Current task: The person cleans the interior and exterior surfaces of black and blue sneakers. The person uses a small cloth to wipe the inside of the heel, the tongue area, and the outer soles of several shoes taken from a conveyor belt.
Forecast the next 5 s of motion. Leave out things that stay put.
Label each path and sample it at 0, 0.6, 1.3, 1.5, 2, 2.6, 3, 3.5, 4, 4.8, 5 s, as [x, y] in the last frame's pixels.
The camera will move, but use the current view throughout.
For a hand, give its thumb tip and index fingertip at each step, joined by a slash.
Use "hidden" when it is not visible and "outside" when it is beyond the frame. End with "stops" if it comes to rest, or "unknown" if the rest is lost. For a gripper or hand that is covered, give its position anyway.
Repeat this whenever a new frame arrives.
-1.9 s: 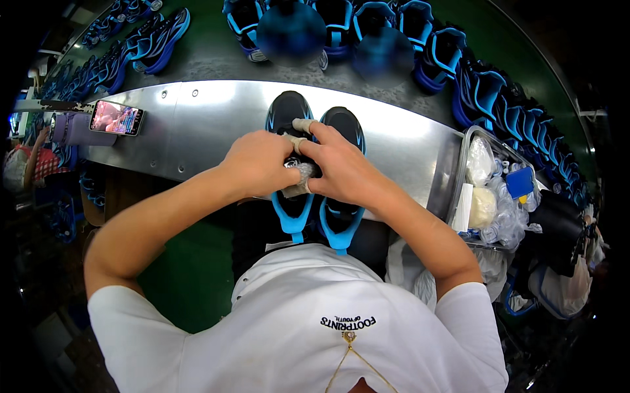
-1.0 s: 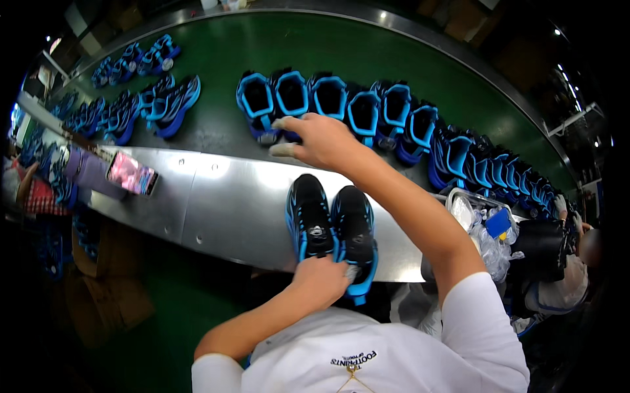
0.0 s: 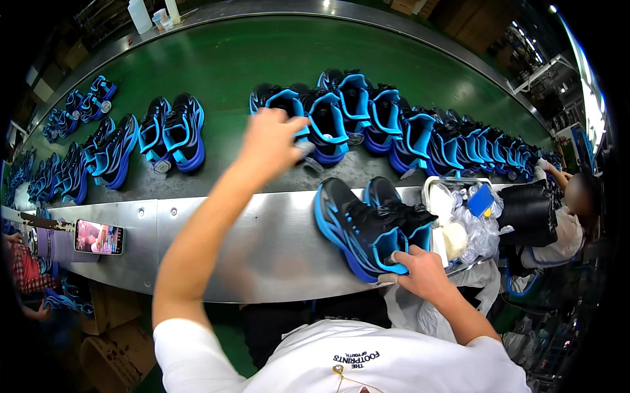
black and blue sneaker: [356, 228] [388, 219] stops
black and blue sneaker: [399, 218] [430, 234] stops
black and blue sneaker: [279, 113] [266, 264] [251, 269] [254, 266] [271, 275] [277, 276] [283, 276] [285, 277] stops
black and blue sneaker: [326, 126] [318, 274] [307, 277] [313, 275] [324, 280] [325, 280] [334, 275] [336, 277] [342, 272] [332, 273] [330, 273]
left hand: [292, 144]/[291, 125] [299, 306]/[301, 290] [280, 258]/[279, 242] [288, 266]/[296, 249] [304, 281]/[308, 248] [308, 267]/[306, 259] [302, 271]/[311, 261] [298, 274]/[311, 256] [360, 307]/[358, 302] [347, 307]/[354, 297] [346, 308]/[352, 297]
right hand: [385, 278]/[392, 260] [361, 261]/[352, 230] [329, 255]/[314, 238] [340, 263]/[320, 249] [339, 292]/[323, 270] [350, 279]/[341, 266] [354, 277]/[344, 260] [356, 281]/[346, 267] [359, 281]/[348, 264] [343, 296]/[333, 280] [344, 296]/[334, 282]

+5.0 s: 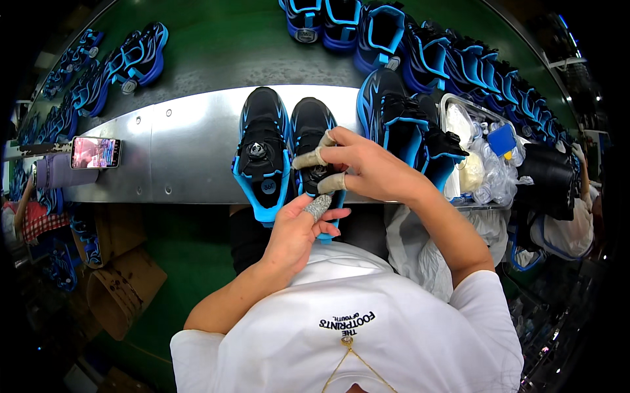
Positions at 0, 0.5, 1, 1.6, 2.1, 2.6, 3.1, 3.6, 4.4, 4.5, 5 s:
black and blue sneaker: [263, 152] [263, 152] [263, 152] [262, 164] [265, 165] [265, 158] [267, 158] [275, 148] [152, 21] [154, 30] [154, 30]
black and blue sneaker: [315, 164] [315, 163] [318, 163] [323, 172] [323, 172] [323, 172] [323, 172] [323, 172] [196, 25] [198, 18] [198, 18]
black and blue sneaker: [302, 16] [302, 16] [302, 16] [302, 16] [302, 16] [302, 16] [302, 16] [302, 16] [302, 16] [302, 16] [235, 117]
black and blue sneaker: [341, 24] [341, 24] [341, 24] [341, 24] [341, 24] [341, 24] [341, 24] [341, 24] [341, 24] outside [303, 125]
left hand: [325, 203]/[335, 194] [323, 204]/[332, 194] [312, 208]/[322, 200] [272, 169]/[281, 145] [265, 170]/[276, 137] [273, 168]/[272, 134] [273, 173]/[277, 136] [264, 186]/[268, 158] [182, 39]/[185, 29] [214, 19]/[222, 9] [263, 188]/[274, 164]
right hand: [322, 186]/[313, 168] [321, 184]/[310, 163] [312, 181]/[312, 156] [245, 113]/[242, 94] [244, 115]/[238, 99] [244, 114]/[239, 98] [245, 115]/[241, 99] [276, 116]/[273, 95] [297, 44]/[293, 17] [293, 36]/[286, 15] [335, 203]/[313, 188]

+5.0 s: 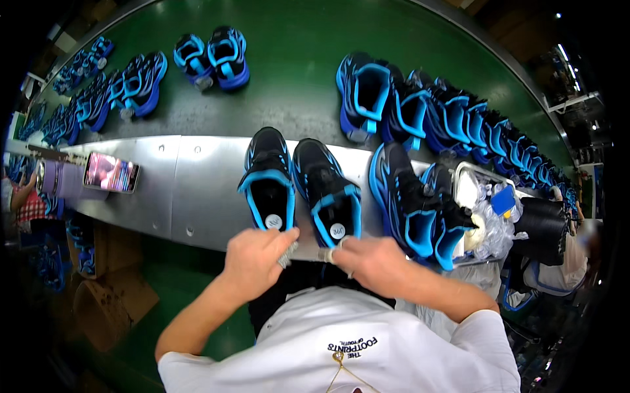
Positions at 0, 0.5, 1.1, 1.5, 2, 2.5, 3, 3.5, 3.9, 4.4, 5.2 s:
black and blue sneaker: [268, 182] [286, 220] [293, 214] [299, 221] stops
black and blue sneaker: [328, 194] [334, 224] [344, 222] [347, 235] stops
left hand: [283, 247]/[296, 226] [273, 216]/[284, 191] [305, 249]/[316, 221] [306, 228]/[318, 218] [316, 230]/[327, 223] [297, 234]/[315, 209] [353, 267]/[358, 257] [351, 272]/[362, 254] [352, 272]/[361, 255] [351, 267]/[363, 255] [348, 264]/[360, 254]
right hand: [348, 264]/[330, 251] [345, 219]/[329, 194] [345, 254]/[338, 239] [359, 246]/[346, 233] [365, 245]/[357, 229] [354, 249]/[348, 229] [355, 250]/[348, 231] [357, 252]/[345, 235] [352, 252]/[343, 235] [352, 252]/[344, 235] [358, 254]/[346, 237]

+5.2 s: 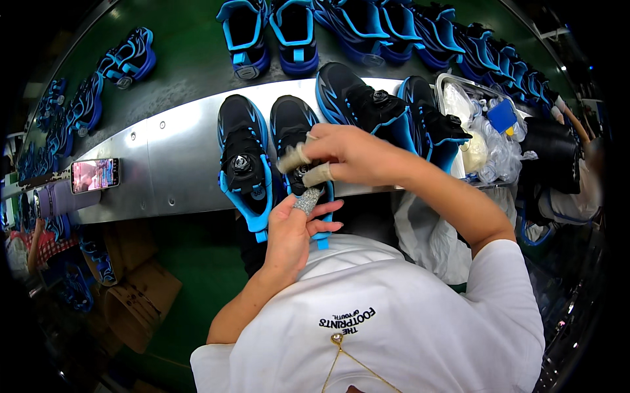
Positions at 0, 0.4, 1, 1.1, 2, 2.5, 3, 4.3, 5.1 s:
black and blue sneaker: [244, 164] [244, 164] [252, 169] [252, 169] [254, 169] [255, 169] [256, 164] [124, 93] [124, 93]
black and blue sneaker: [299, 165] [149, 70] stops
black and blue sneaker: [245, 36] [245, 36] [245, 36] [245, 36] [245, 36] [245, 36] [245, 36] [217, 121] [248, 171]
black and blue sneaker: [294, 34] [294, 34] [294, 34] [294, 34] [294, 34] [294, 34] [294, 34] [266, 101] [287, 158]
left hand: [309, 200]/[323, 187] [258, 182]/[255, 162] [255, 179]/[251, 144] [258, 178]/[253, 144] [253, 177]/[245, 142] [254, 178]/[253, 145] [265, 189]/[266, 165] [253, 175]/[244, 169] [254, 183]/[258, 149]
right hand: [309, 186]/[293, 169] [271, 149]/[267, 118] [218, 135]/[215, 110] [219, 135]/[213, 111] [220, 134]/[214, 113] [222, 133]/[216, 112] [227, 116]/[224, 100] [304, 175]/[303, 157] [304, 160]/[284, 139]

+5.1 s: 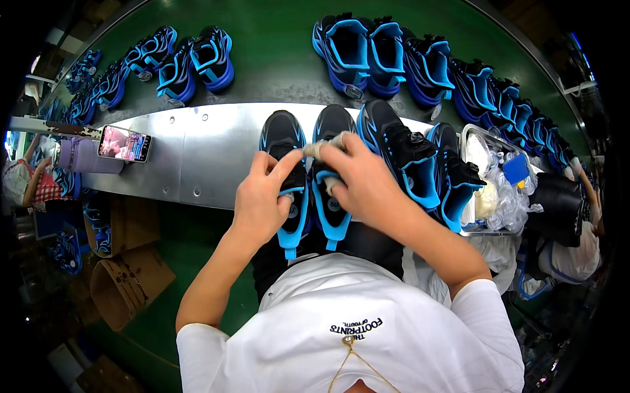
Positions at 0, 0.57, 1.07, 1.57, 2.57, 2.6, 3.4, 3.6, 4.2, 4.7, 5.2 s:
left hand: [279, 195]/[291, 164] [294, 196]/[300, 174] [294, 189]/[302, 175] [285, 192]/[301, 171] [289, 192]/[299, 170] [292, 194]/[303, 173] [335, 208]/[345, 194] [334, 208]/[345, 192] [339, 225]/[343, 205] [300, 187]/[300, 159] [300, 195]/[304, 166]
right hand: [332, 183]/[318, 159] [323, 213]/[321, 176] [332, 184]/[324, 167] [337, 181]/[332, 162] [340, 182]/[342, 162] [342, 181]/[344, 161] [335, 191]/[327, 172] [341, 188]/[328, 170] [331, 185]/[332, 164] [278, 137]/[274, 117] [276, 143]/[270, 125]

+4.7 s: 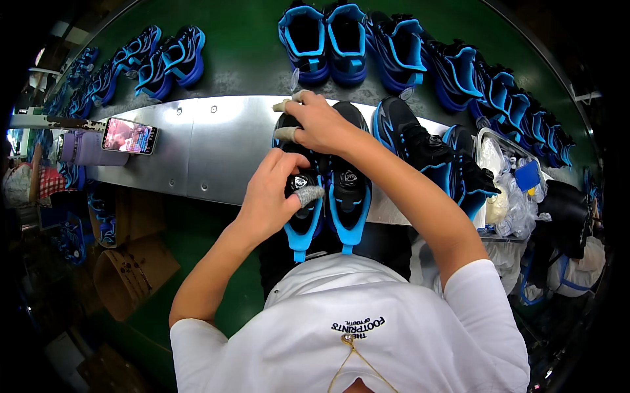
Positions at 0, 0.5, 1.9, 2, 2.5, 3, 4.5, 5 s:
black and blue sneaker: [299, 182] [299, 183] [293, 180] [294, 179] [294, 181] [290, 165] [212, 42] [212, 42]
black and blue sneaker: [304, 43] [304, 43] [304, 43] [304, 43] [304, 43] [304, 43] [278, 141] [287, 149]
black and blue sneaker: [346, 44] [346, 44] [346, 44] [346, 44] [346, 44] [346, 44] [338, 153] [336, 181]
left hand: [305, 190]/[304, 160] [304, 199]/[309, 168] [281, 209]/[300, 204] [285, 208]/[301, 201] [284, 210]/[300, 201] [320, 233]/[318, 215] [265, 154]/[270, 120] [282, 179]/[304, 160]
right hand: [281, 135]/[277, 113] [280, 140]/[273, 121] [297, 200]/[282, 181] [298, 199]/[282, 184] [299, 200]/[282, 179] [292, 179]/[287, 156] [322, 192]/[306, 148] [333, 187]/[316, 164]

